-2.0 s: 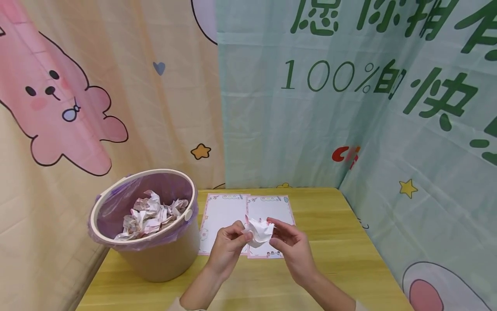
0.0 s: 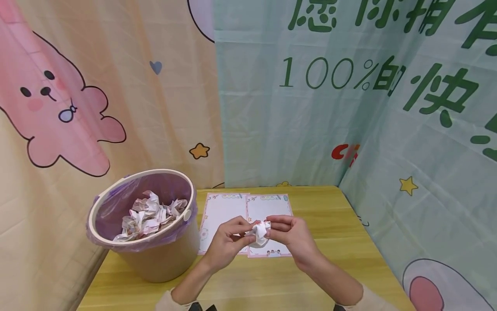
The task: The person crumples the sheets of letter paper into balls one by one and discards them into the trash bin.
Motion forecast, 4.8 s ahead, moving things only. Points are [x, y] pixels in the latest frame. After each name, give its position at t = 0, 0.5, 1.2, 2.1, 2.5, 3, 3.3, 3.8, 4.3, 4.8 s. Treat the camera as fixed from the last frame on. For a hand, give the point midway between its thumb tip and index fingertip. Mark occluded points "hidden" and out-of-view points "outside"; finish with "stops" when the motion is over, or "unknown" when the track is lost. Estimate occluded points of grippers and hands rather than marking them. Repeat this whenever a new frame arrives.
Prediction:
crumpled white paper ball: [260, 232] [262, 241] [258, 232] [257, 235] [258, 235] [258, 241] [257, 233] [257, 240] [254, 245] [253, 244]
left hand: [255, 234] [261, 246] [257, 237] [253, 237] [255, 239] [253, 245] [255, 230] [257, 243] [254, 250] [253, 247]
right hand: [264, 226] [266, 232] [262, 226] [257, 239] [258, 239] [257, 246] [257, 237] [262, 241] stops

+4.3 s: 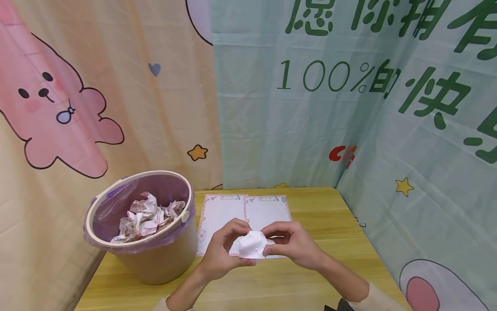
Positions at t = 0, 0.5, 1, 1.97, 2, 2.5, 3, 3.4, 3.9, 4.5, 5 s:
crumpled white paper ball: [252, 245] [251, 245] [249, 244] [245, 247] [245, 247] [242, 239] [239, 239] [237, 235] [240, 228] stops
left hand: [252, 250] [251, 248] [249, 249] [244, 252] [244, 252] [242, 244] [237, 237] [234, 233] [233, 234] [239, 236] [239, 233]
right hand: [259, 245] [259, 244] [255, 245] [250, 247] [250, 247] [246, 241] [242, 236] [242, 231] [245, 230] stops

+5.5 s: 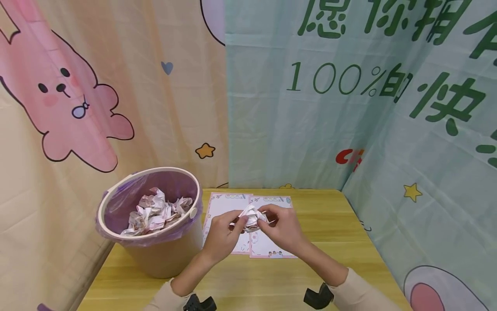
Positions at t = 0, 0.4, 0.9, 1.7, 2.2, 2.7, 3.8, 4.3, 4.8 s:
crumpled white paper ball: [251, 218] [247, 208] [224, 187] [179, 171] [164, 182] [158, 197] hidden hidden hidden
left hand: [246, 219] [245, 210] [188, 190] [92, 218] [99, 215] [98, 215] [98, 192] [128, 174] [156, 169]
right hand: [254, 218] [251, 209] [229, 185] [185, 165] [170, 176] [160, 179] [203, 169] [224, 167] [243, 169]

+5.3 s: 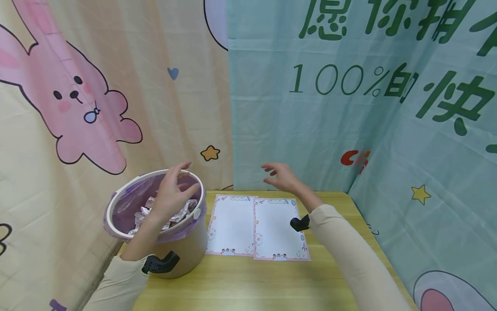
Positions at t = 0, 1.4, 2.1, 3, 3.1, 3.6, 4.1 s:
pink-bordered letter paper sheet: [279, 227] [279, 227] [279, 227] [273, 226] [273, 224] [276, 220] [270, 206]
left hand: [192, 174] [256, 230] [258, 253] [260, 248] [259, 245] [249, 231] [247, 224]
right hand: [261, 174] [293, 205] [296, 230] [294, 235] [292, 232] [293, 214] [289, 205]

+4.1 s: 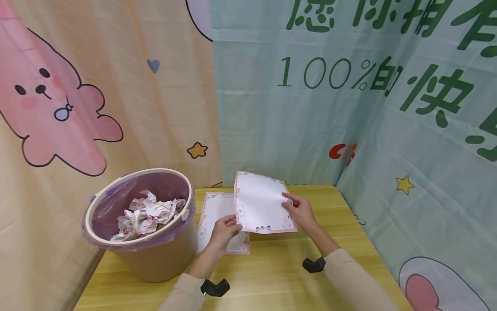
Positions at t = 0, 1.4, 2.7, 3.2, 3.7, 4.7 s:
pink-bordered letter paper sheet: [262, 204] [256, 210] [240, 210] [238, 211] [243, 214] [245, 218]
left hand: [239, 221] [223, 240] [213, 227] [224, 207] [241, 217] [244, 219]
right hand: [280, 200] [283, 200] [268, 197] [250, 212] [242, 208] [245, 214]

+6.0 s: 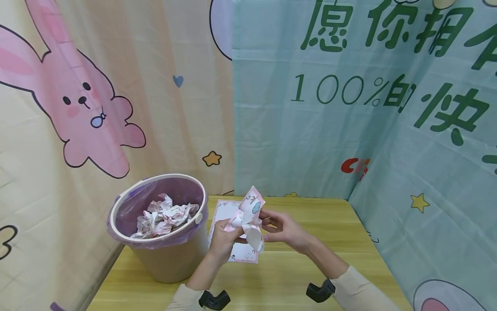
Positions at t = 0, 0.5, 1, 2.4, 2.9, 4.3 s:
pink-bordered letter paper sheet: [249, 221] [250, 222] [254, 219] [263, 220] [262, 225] [264, 242]
left hand: [246, 227] [248, 226] [252, 227] [247, 229] [246, 225] [257, 239]
right hand: [256, 225] [254, 229] [255, 225] [266, 221] [265, 229] [257, 242]

